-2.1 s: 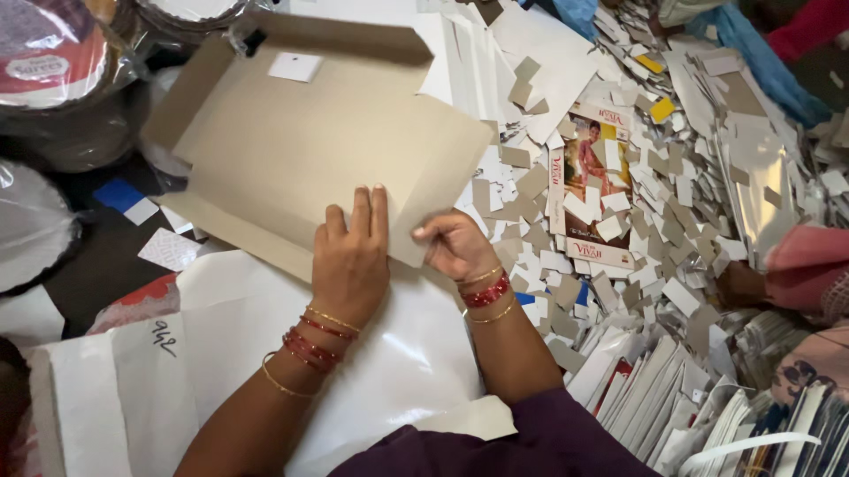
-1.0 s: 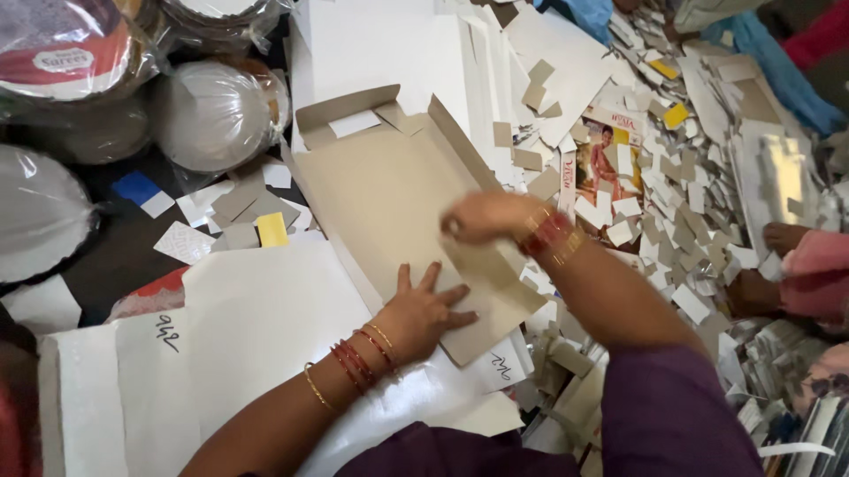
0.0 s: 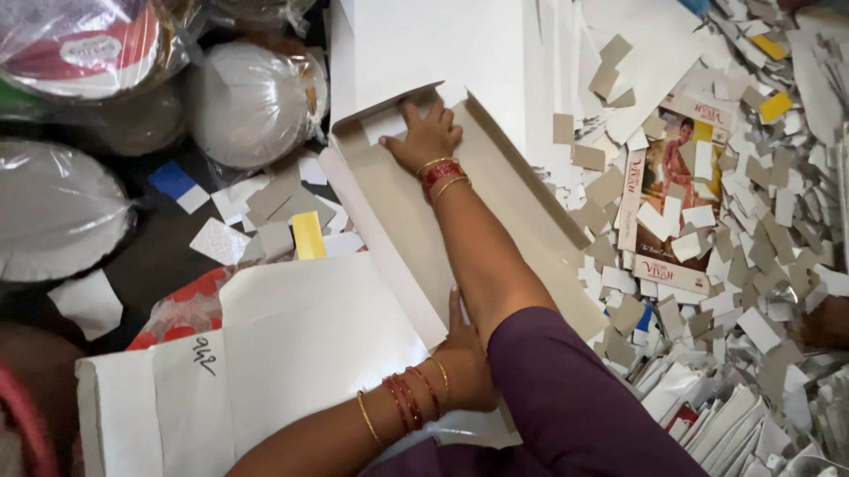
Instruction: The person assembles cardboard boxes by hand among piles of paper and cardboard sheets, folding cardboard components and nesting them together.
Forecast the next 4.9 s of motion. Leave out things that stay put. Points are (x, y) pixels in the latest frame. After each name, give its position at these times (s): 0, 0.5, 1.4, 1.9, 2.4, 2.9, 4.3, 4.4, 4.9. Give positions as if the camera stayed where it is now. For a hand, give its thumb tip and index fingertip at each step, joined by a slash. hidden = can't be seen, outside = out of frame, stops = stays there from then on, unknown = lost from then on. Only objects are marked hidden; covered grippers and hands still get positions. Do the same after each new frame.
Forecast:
brown and white cardboard box blank: (444, 232) (447, 235) (456, 239) (455, 243) (452, 244) (454, 244) (458, 246) (460, 245) (458, 239)
small white card scrap: (383, 127) (369, 143) (381, 150) (379, 143) (374, 146) (383, 143) (371, 184) (371, 181) (663, 167)
left hand: (495, 382)/(511, 340) (498, 382)/(518, 328) (499, 377)/(523, 331) (492, 381)/(508, 349) (498, 383)/(513, 349) (495, 380)/(507, 362) (489, 390)/(502, 370) (487, 391)/(499, 374) (483, 384)/(529, 366)
right hand: (381, 144)/(402, 109) (366, 158)/(378, 130) (389, 155)/(407, 137) (391, 148)/(413, 141) (388, 150)/(408, 143) (393, 145)/(415, 141) (391, 197)/(414, 173) (395, 192)/(410, 168) (652, 164)/(672, 151)

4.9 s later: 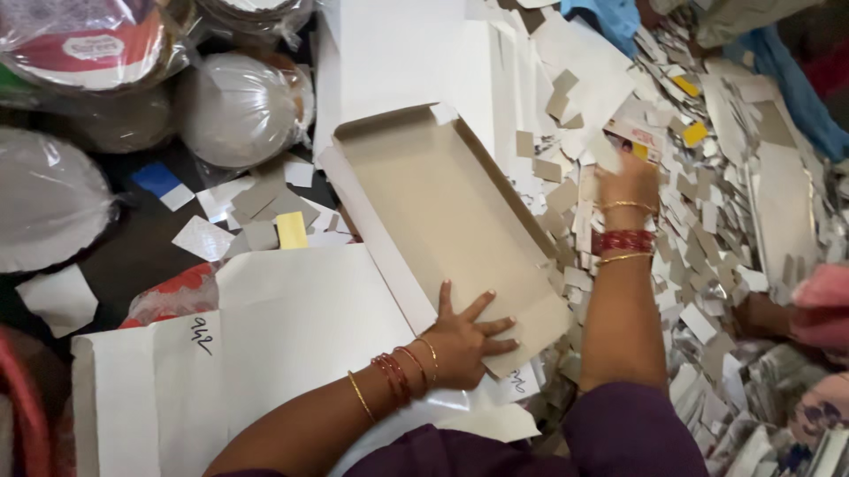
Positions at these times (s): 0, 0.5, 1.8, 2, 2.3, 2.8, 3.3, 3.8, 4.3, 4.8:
brown and white cardboard box blank: (440, 236) (443, 235) (517, 98) (386, 172) (379, 203) (397, 187) (396, 188) (393, 202) (384, 228) (409, 215)
red tub of paper discs: (19, 417) (19, 417) (19, 417) (19, 417) (19, 417) (19, 417) (19, 417) (19, 417) (19, 417) outside
left hand: (475, 364)/(514, 345) (462, 367)/(503, 348) (482, 381)/(496, 367) (473, 378)/(479, 367) (415, 250)/(401, 220) (265, 191)/(264, 187) (255, 195)/(262, 194) (268, 182)/(250, 188) (118, 323)/(60, 304) outside
right hand: (597, 166)/(611, 154) (509, 218)/(523, 197) (609, 164)/(590, 170) (487, 182)/(477, 182) (463, 196)/(457, 199) (485, 187)/(482, 197) (482, 179)/(477, 184) (490, 177)/(485, 180) (480, 222)/(479, 217) (484, 223)/(493, 227)

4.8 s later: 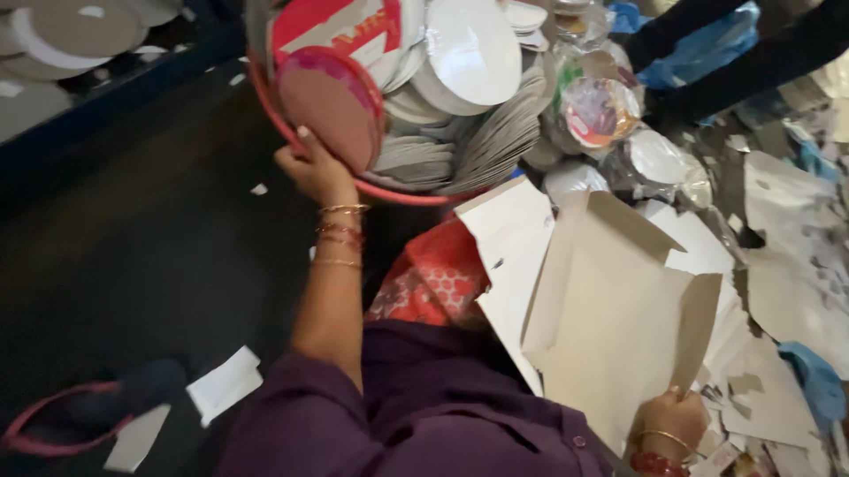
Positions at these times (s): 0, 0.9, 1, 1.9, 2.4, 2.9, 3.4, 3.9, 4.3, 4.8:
brown and white cardboard box blank: (621, 331) (677, 360) (671, 363) outside outside outside outside (698, 388) (636, 375) (721, 419)
glossy white box blank marked 942: (511, 258) (511, 258) (511, 258) (598, 377) (715, 381) (715, 381) (629, 411) (593, 410) (569, 432) (569, 432)
red tub of paper discs: (398, 86) (270, 65) (263, 55) (406, 206) hidden hidden hidden hidden hidden hidden
left hand: (305, 130)/(304, 150) (121, 78)/(151, 90) (91, 86)/(141, 94) (648, 289)/(640, 317) (658, 336)/(662, 309) (663, 321)/(643, 312) (618, 335)/(622, 330) (600, 314)/(604, 310) (705, 320)/(697, 304) (698, 343)/(678, 333)
right hand: (676, 387)/(674, 401) (746, 431)/(747, 441) (741, 413)/(741, 422) outside outside outside outside (714, 466)/(703, 470) (686, 463)/(682, 462) outside

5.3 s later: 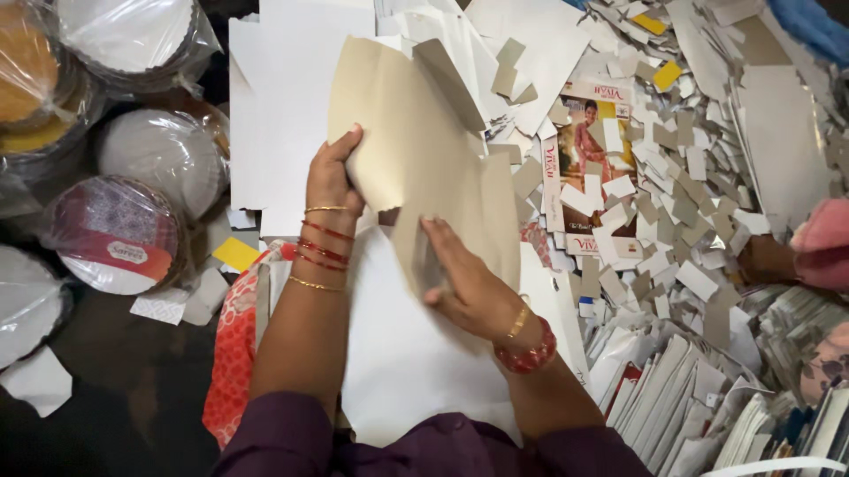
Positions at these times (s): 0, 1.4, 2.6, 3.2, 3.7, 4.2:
brown and white cardboard box blank: (422, 166) (403, 113) (344, 108) (344, 106) (339, 106) (360, 128)
left hand: (356, 128)/(361, 121) (342, 149)/(275, 91) (288, 181)/(258, 197) (312, 162)/(309, 181) (336, 179)/(311, 201) (343, 175)/(311, 191)
right hand: (419, 306)/(434, 223) (496, 177)/(500, 173) (392, 210)/(422, 203) (421, 184)/(433, 184) (414, 183)/(427, 189) (508, 180)/(507, 172)

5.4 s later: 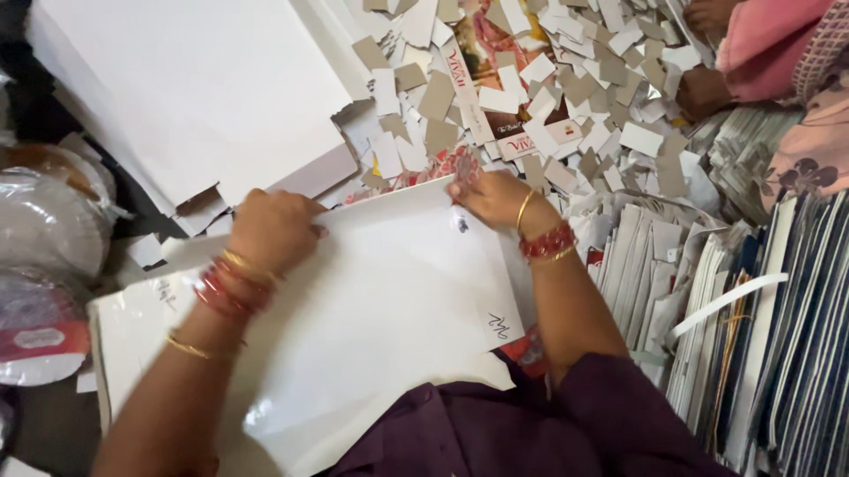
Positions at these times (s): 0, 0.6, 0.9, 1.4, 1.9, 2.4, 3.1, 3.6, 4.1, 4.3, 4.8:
glossy white box blank marked 942: (338, 318) (341, 308) (372, 284) (340, 271) (306, 259) (317, 273) (330, 268) (274, 189) (263, 92) (240, 115) (243, 116)
left hand: (319, 236)/(318, 213) (307, 228)/(286, 166) (291, 225)/(232, 178) (197, 223)/(166, 248) (160, 225)/(139, 231) (181, 217)/(125, 181) (195, 236)/(192, 226) (239, 285)/(188, 235) (157, 168)/(175, 165) (182, 178)/(124, 189) (191, 182)/(117, 188)
right hand: (449, 191)/(466, 204) (458, 167)/(466, 179) (494, 140)/(495, 144) (517, 222)/(514, 209) (494, 307)/(482, 240) (497, 278)/(490, 253) (422, 135)/(410, 107) (435, 34)/(437, 31) (376, 76)/(385, 82) (353, 131)/(362, 104) (365, 150)/(371, 115)

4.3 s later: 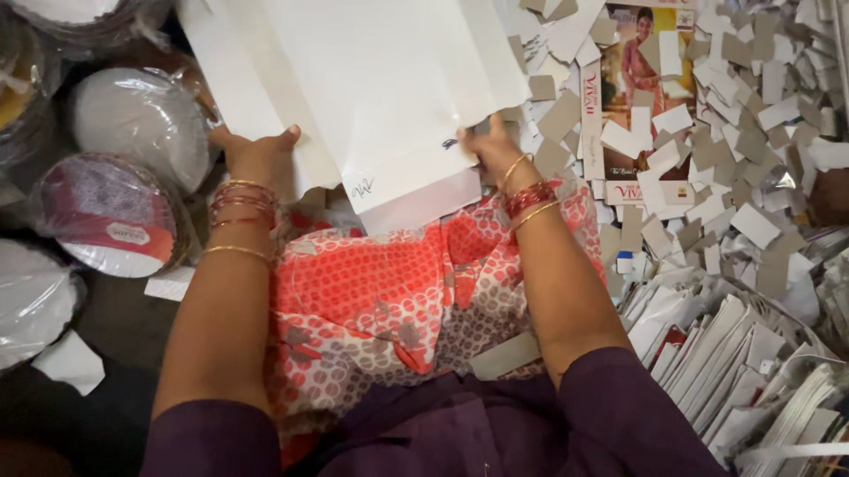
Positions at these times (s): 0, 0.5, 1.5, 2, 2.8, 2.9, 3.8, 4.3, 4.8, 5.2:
glossy white box blank marked 942: (371, 86) (372, 87) (373, 48) (360, 29) stops
printed Vivah saree box blank: (639, 95) (639, 95) (639, 95) (639, 95) (639, 95) (639, 95) (631, 101) (617, 134) (615, 138) (670, 139)
left hand: (294, 128)/(238, 122) (299, 135)/(233, 119) (352, 132)/(345, 82) (366, 140)/(346, 90) (413, 159)/(402, 106) (413, 157)/(402, 104) (412, 169)/(401, 118) (415, 165)/(404, 115) (411, 169)/(401, 117) (406, 169)/(395, 118)
right hand: (464, 130)/(478, 105) (463, 150)/(481, 117) (447, 155)/(461, 130) (464, 151)/(473, 113) (522, 113)/(538, 95) (566, 125)/(586, 121) (591, 188)/(600, 167) (636, 208)/(637, 205) (570, 237)/(593, 203) (754, 213)/(754, 209)

